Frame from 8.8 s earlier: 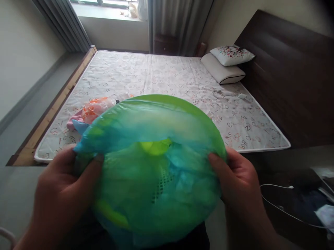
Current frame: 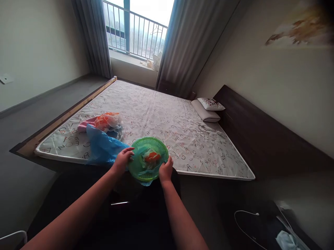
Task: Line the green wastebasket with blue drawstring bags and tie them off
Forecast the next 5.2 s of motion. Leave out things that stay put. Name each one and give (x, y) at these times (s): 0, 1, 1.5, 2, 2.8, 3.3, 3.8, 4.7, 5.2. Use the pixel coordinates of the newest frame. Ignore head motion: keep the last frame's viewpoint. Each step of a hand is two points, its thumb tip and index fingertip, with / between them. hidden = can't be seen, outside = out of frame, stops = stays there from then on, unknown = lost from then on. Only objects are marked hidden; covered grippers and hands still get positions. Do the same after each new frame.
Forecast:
green plastic wastebasket: (148, 160) (139, 156) (136, 159) (142, 153) (152, 151) (158, 151) (163, 149) stops
blue bag with red drawstring: (148, 162) (137, 156) (132, 159) (136, 153) (143, 150) (146, 151) (144, 152) (150, 151) (152, 146)
small crumpled orange and white plastic bag: (151, 158) (145, 157) (143, 159) (146, 156) (153, 155) (159, 156) (163, 152) stops
left hand: (134, 152)/(134, 148) (140, 179)/(139, 171) (131, 184)/(134, 178) (128, 173)/(129, 172) (127, 164)/(129, 165) (127, 163)/(133, 161) unknown
right hand: (164, 163)/(168, 156) (154, 152)/(154, 150) (151, 152)/(153, 154) (157, 148)/(158, 150) (160, 148)/(163, 149) (161, 149)/(165, 151) (161, 147)/(162, 147) (168, 136)/(169, 131) (165, 140)/(165, 133)

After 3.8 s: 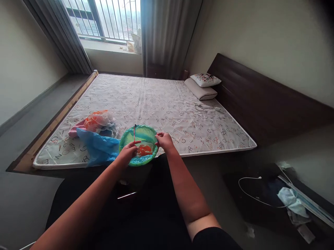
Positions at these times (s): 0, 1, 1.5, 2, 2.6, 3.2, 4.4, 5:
blue bag with red drawstring: (139, 145) (143, 143) (144, 137) (145, 136) (145, 136) (146, 139) (135, 144) (137, 144)
right hand: (155, 136)/(157, 136) (159, 124)/(158, 119) (156, 128)/(155, 121) (160, 119)/(161, 109) (166, 122)/(166, 120) (145, 161)/(149, 157) (168, 125)/(167, 130) (143, 123)/(141, 115)

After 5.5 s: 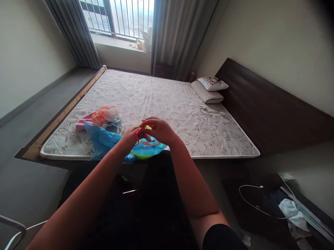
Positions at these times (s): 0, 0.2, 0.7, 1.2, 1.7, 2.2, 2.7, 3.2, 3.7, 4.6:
left hand: (147, 128)/(146, 131) (142, 128)/(144, 129) (152, 138)/(149, 128) (155, 141)/(151, 138) (159, 142)/(158, 146) (147, 138)/(147, 142) (143, 133)/(141, 135) (147, 136)/(145, 140) (154, 142)/(150, 148) (151, 139)/(152, 141)
right hand: (143, 130)/(140, 128) (148, 120)/(149, 121) (154, 111)/(155, 115) (154, 118)/(157, 112) (151, 122)/(153, 121) (164, 126)/(167, 124) (156, 144)/(156, 144) (155, 140)/(152, 136) (148, 145)/(150, 142) (154, 134)/(151, 133)

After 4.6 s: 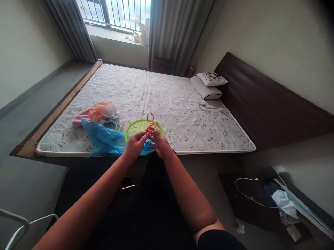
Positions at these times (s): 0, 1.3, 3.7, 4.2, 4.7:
blue bag with red drawstring: (148, 146) (144, 144) (124, 112) stops
pink towel: (79, 119) (79, 119) hidden hidden (131, 104)
left hand: (150, 135)/(151, 136) (139, 136)/(140, 133) unknown
right hand: (153, 129)/(150, 129) (146, 141)/(146, 138) (170, 147)/(169, 143) (172, 149)/(171, 147) (175, 152)/(173, 151)

